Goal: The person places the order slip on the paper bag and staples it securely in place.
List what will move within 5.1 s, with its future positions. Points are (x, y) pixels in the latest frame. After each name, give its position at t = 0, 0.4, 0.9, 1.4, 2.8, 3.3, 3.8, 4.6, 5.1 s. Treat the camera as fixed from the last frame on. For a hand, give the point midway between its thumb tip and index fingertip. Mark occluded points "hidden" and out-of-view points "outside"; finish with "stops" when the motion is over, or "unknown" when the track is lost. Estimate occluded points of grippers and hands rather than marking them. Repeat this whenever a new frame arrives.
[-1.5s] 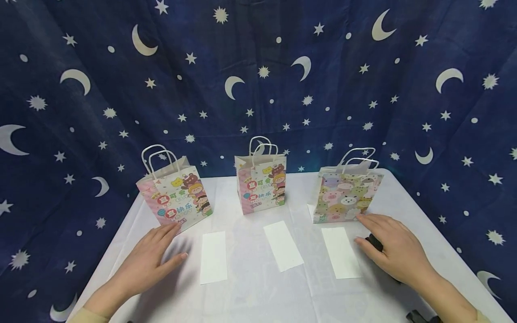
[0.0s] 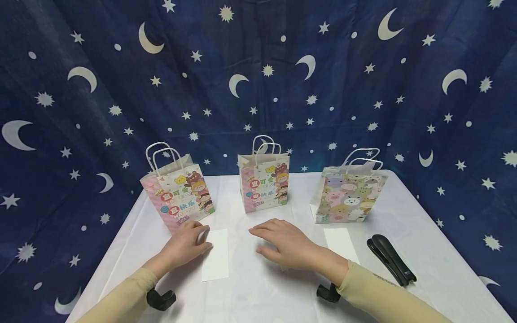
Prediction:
white paper order slip: (216, 255) (216, 255) (215, 255) (216, 255) (179, 208) (177, 209) (173, 213) (184, 210) (189, 211)
pink and white cartoon paper bag: (179, 196) (179, 196) (179, 196) (179, 196) (179, 196) (179, 198) (176, 203) (190, 218) (193, 218)
left hand: (210, 237) (209, 242) (211, 242) (209, 241) (162, 202) (158, 206) (155, 209) (166, 201) (173, 199)
right hand: (255, 242) (245, 240) (239, 237) (236, 235) (199, 172) (188, 162) (179, 176) (193, 188) (199, 190)

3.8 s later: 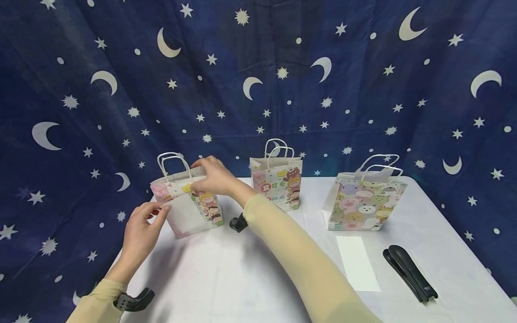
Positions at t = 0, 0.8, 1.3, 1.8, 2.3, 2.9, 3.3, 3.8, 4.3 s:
white paper order slip: (185, 214) (195, 211) (200, 213) (200, 213) (203, 213) stops
pink and white cartoon paper bag: (188, 204) (201, 219) (204, 219) stops
left hand: (167, 209) (178, 202) (185, 200) (186, 202) (188, 202) (184, 192) (192, 201) stops
right hand: (191, 177) (205, 190) (210, 192) stops

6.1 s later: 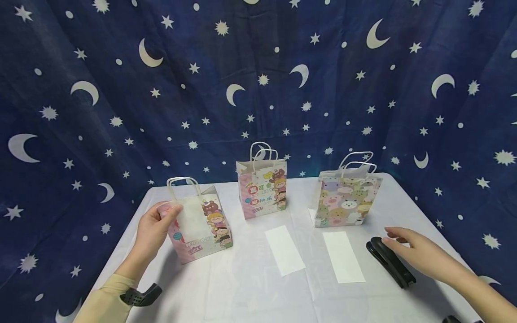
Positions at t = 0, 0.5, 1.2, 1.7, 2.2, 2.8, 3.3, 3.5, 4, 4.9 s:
black stapler: (391, 262) (391, 262) (389, 264) (383, 266) (372, 246) (253, 178) (201, 167) (193, 172) (193, 187) (190, 193)
right hand: (387, 235) (391, 250) (385, 253) (379, 258) (366, 239) (247, 182) (197, 172) (190, 176) (189, 194) (189, 203)

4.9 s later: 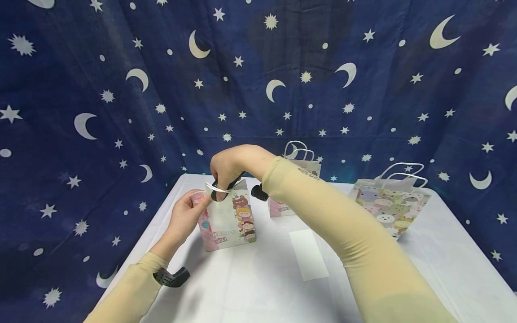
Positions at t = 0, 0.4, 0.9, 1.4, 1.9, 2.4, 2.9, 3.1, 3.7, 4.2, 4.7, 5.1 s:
white paper order slip: (221, 213) (222, 213) (223, 213) (224, 214) (225, 214) (227, 213) (229, 214) (230, 214) (232, 216) (234, 214) stops
pink and white cartoon paper bag: (225, 218) (226, 218) (227, 218) (227, 218) (228, 219) (230, 219) (232, 220) (233, 219) (234, 220) (237, 218) stops
black stapler: (225, 186) (225, 188) (225, 188) (225, 188) (227, 188) (227, 188) (228, 188) (230, 188) (231, 190) (234, 188) (239, 183) (242, 163)
left hand: (212, 197) (212, 197) (213, 198) (213, 198) (215, 198) (216, 198) (218, 199) (219, 198) (222, 200) stops
right hand: (222, 194) (223, 199) (225, 198) (226, 198) (228, 198) (229, 199) (230, 200) (231, 200) (234, 201) (236, 199) (238, 193) (240, 171)

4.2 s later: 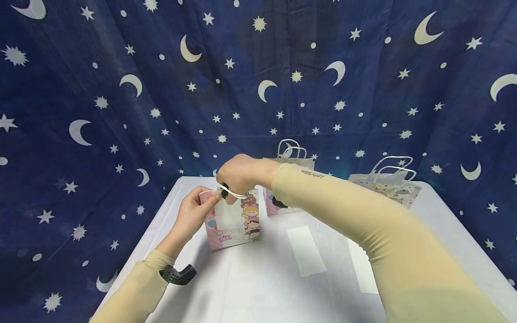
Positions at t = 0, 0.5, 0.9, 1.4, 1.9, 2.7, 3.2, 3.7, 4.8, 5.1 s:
white paper order slip: (229, 213) (228, 211) (228, 209) (223, 207) (208, 195) (203, 188) stops
pink and white cartoon paper bag: (231, 217) (230, 216) (232, 216) (227, 212) (212, 200) (206, 194) stops
black stapler: (228, 188) (232, 182) (234, 163) (253, 148) (270, 168) (294, 215) (305, 224) (330, 240) (379, 265) (413, 267)
left hand: (218, 198) (218, 197) (218, 197) (213, 192) (199, 181) (192, 176) (188, 173) (167, 166) (252, 223) (261, 228)
right hand: (230, 198) (232, 192) (234, 171) (247, 157) (262, 177) (284, 225) (296, 234) (317, 248) (370, 257) (407, 249)

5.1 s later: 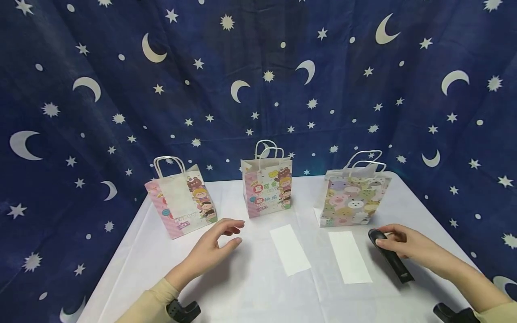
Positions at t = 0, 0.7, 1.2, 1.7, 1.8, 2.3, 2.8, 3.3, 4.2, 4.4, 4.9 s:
black stapler: (390, 256) (406, 260) (408, 261) stops
left hand: (243, 233) (243, 217) (243, 200) (241, 192) (240, 189) (241, 182) (242, 175) (244, 169) (276, 236) (278, 238) (282, 242)
right hand: (382, 237) (399, 239) (399, 241) (404, 231) (402, 228) (369, 225) (328, 226) (302, 224) (294, 224) (293, 223) (289, 216)

